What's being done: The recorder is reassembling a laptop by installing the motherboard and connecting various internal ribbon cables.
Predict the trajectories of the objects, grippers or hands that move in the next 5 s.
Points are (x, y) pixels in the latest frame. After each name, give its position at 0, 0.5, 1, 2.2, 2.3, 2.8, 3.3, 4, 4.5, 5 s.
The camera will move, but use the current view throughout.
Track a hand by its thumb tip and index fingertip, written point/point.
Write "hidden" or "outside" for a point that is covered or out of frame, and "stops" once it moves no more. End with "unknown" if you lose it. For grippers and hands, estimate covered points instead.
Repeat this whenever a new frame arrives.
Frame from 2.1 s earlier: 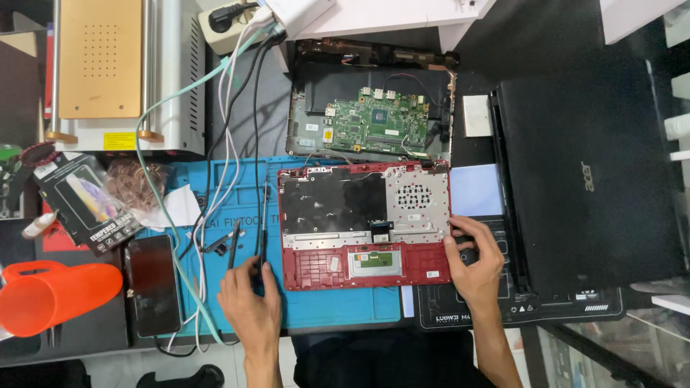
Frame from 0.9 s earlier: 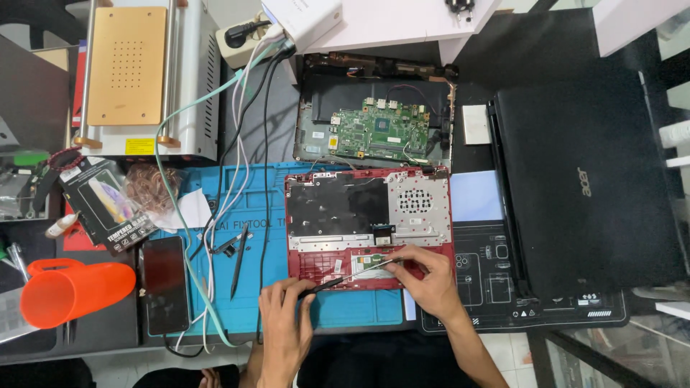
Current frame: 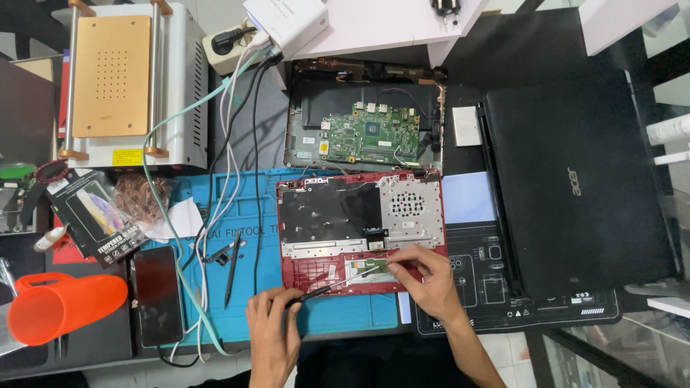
left hand: (296, 304)/(297, 291) (298, 304)/(298, 291) (299, 302)/(298, 290) (294, 303)/(294, 289) (293, 304)/(294, 290) (288, 304)/(288, 293) (287, 307)/(285, 298) (291, 301)/(290, 289) (299, 296)/(299, 285) (307, 286)/(307, 276)
right hand: (393, 269)/(392, 262) (393, 269)/(392, 262) (392, 268)/(392, 260) (391, 267)/(389, 258) (391, 267)/(390, 258) (391, 271)/(385, 264) (388, 272)/(381, 263) (389, 273)/(386, 266) (377, 278)/(372, 266) (377, 273)/(376, 260)

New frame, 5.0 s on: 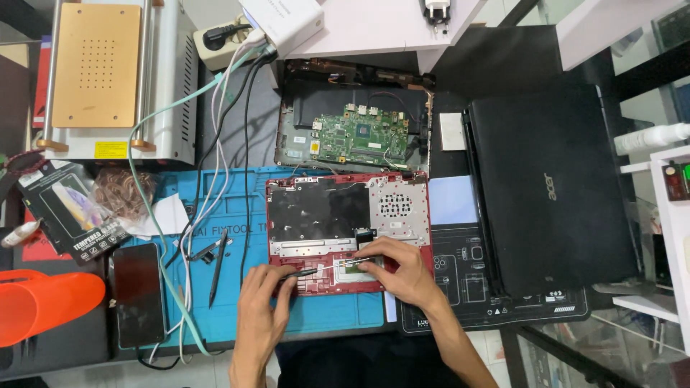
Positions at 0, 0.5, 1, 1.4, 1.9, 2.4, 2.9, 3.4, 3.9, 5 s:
black-handled screwdriver: (313, 271) (310, 271) (241, 259) (253, 254) stops
black keyboard ribbon cable: (365, 235) (365, 235) (365, 235) (364, 235) (365, 236) (367, 233) (364, 235) (361, 218) (365, 214) (372, 235)
left hand: (292, 280)/(291, 270) (290, 278)/(290, 271) (240, 281)/(236, 277) (256, 269)/(251, 275) (326, 255)/(317, 234) (342, 244)/(340, 231) stops
right hand: (361, 267)/(361, 255) (360, 268)/(357, 255) (374, 258)/(376, 228) (366, 262)/(368, 242) (373, 262)/(371, 253) (376, 248)/(377, 242) (372, 249)/(371, 225) (368, 228)/(377, 224) (371, 225)/(383, 207) (381, 241)/(377, 227)

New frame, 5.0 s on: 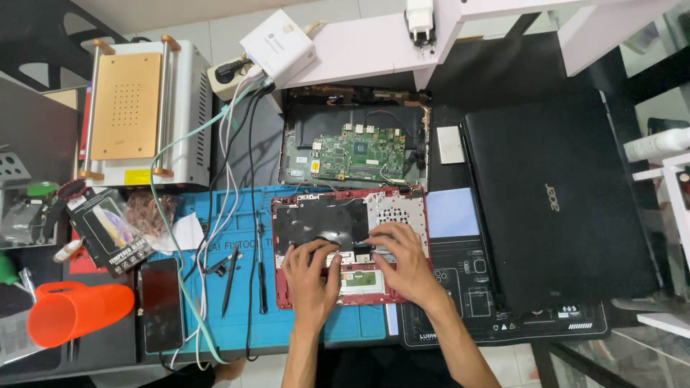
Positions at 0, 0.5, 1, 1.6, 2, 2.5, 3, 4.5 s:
green laptop motherboard: (359, 153) (359, 153) (359, 153) (359, 153) (359, 153) (359, 153) (359, 153) (276, 174)
left hand: (339, 259)/(335, 248) (314, 266)/(326, 249) (316, 281)/(325, 270) (320, 282)/(329, 273) (308, 264)/(313, 256) (280, 233)/(271, 215) (294, 180)/(288, 164) (228, 207)/(219, 196)
right hand: (375, 258)/(370, 244) (379, 259)/(375, 247) (375, 264)/(371, 257) (376, 267)/(371, 259) (392, 224)/(390, 210) (406, 198)/(413, 183) (407, 187)/(412, 172) (373, 186)/(372, 162)

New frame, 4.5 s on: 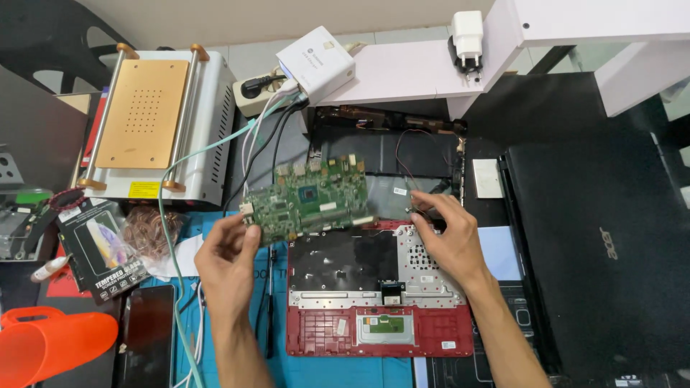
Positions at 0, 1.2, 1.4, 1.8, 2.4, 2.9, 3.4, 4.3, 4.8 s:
green laptop motherboard: (307, 197) (337, 251) (337, 252) (342, 253) (342, 252) (342, 255) (338, 257) stops
left hand: (255, 229)/(246, 216) (287, 270)/(282, 257) (287, 270)/(281, 256) (293, 270)/(282, 255) (294, 267)/(282, 254) (293, 268)/(282, 256) (289, 275)/(278, 263) stops
right hand: (413, 218)/(414, 192) (391, 253)/(386, 218) (389, 254)/(384, 220) (390, 255)/(385, 221) (391, 254)/(387, 218) (390, 258)/(386, 223) stops

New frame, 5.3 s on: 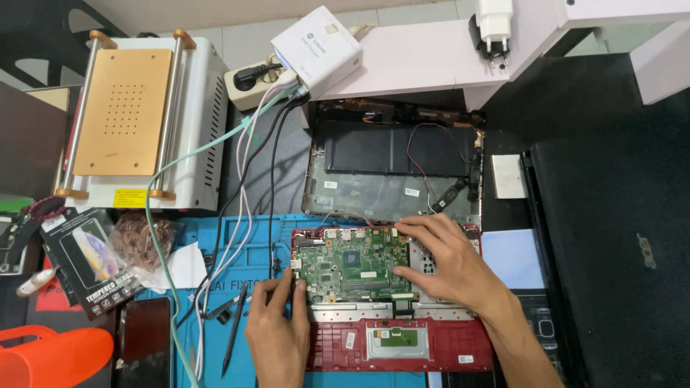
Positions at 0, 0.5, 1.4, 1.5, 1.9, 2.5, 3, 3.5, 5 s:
left hand: (300, 286)/(287, 271) (301, 284)/(290, 266) (298, 281)/(288, 265) (297, 282)/(288, 264) (296, 282)/(285, 265) (298, 282)/(288, 271) (364, 293)/(355, 257) (367, 278)/(357, 251) (393, 287)/(390, 255)
right hand: (399, 274)/(400, 227) (400, 285)/(398, 219) (397, 288)/(391, 223) (396, 287)/(391, 222) (396, 291)/(389, 224) (396, 298)/(389, 230) (400, 287)/(398, 231) (396, 281)/(395, 222) (408, 279)/(399, 223)

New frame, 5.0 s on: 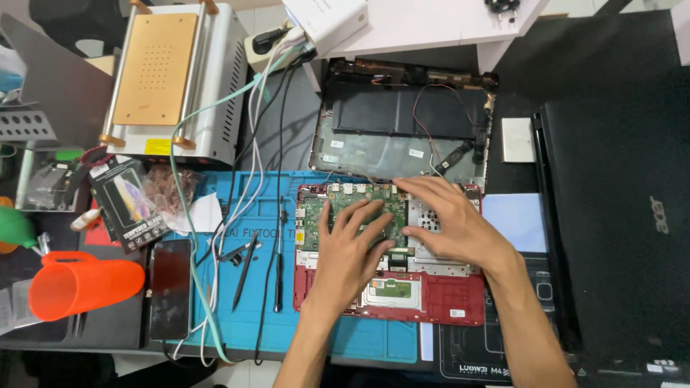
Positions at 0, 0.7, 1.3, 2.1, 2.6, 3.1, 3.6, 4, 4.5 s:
left hand: (388, 242)/(386, 211) (389, 245)/(388, 217) (388, 243)/(388, 217) (385, 243)/(386, 223) (379, 227)/(374, 200) (376, 223)/(376, 201) (381, 231)/(379, 202) (379, 237)/(378, 209) (379, 245)/(378, 220)
right hand: (404, 236)/(397, 180) (401, 236)/(398, 184) (397, 245)/(395, 188) (395, 228)/(394, 184) (397, 219)/(396, 186) (397, 219)/(398, 179) (404, 220)/(405, 185) (408, 227)/(410, 189) (405, 249)/(408, 181)

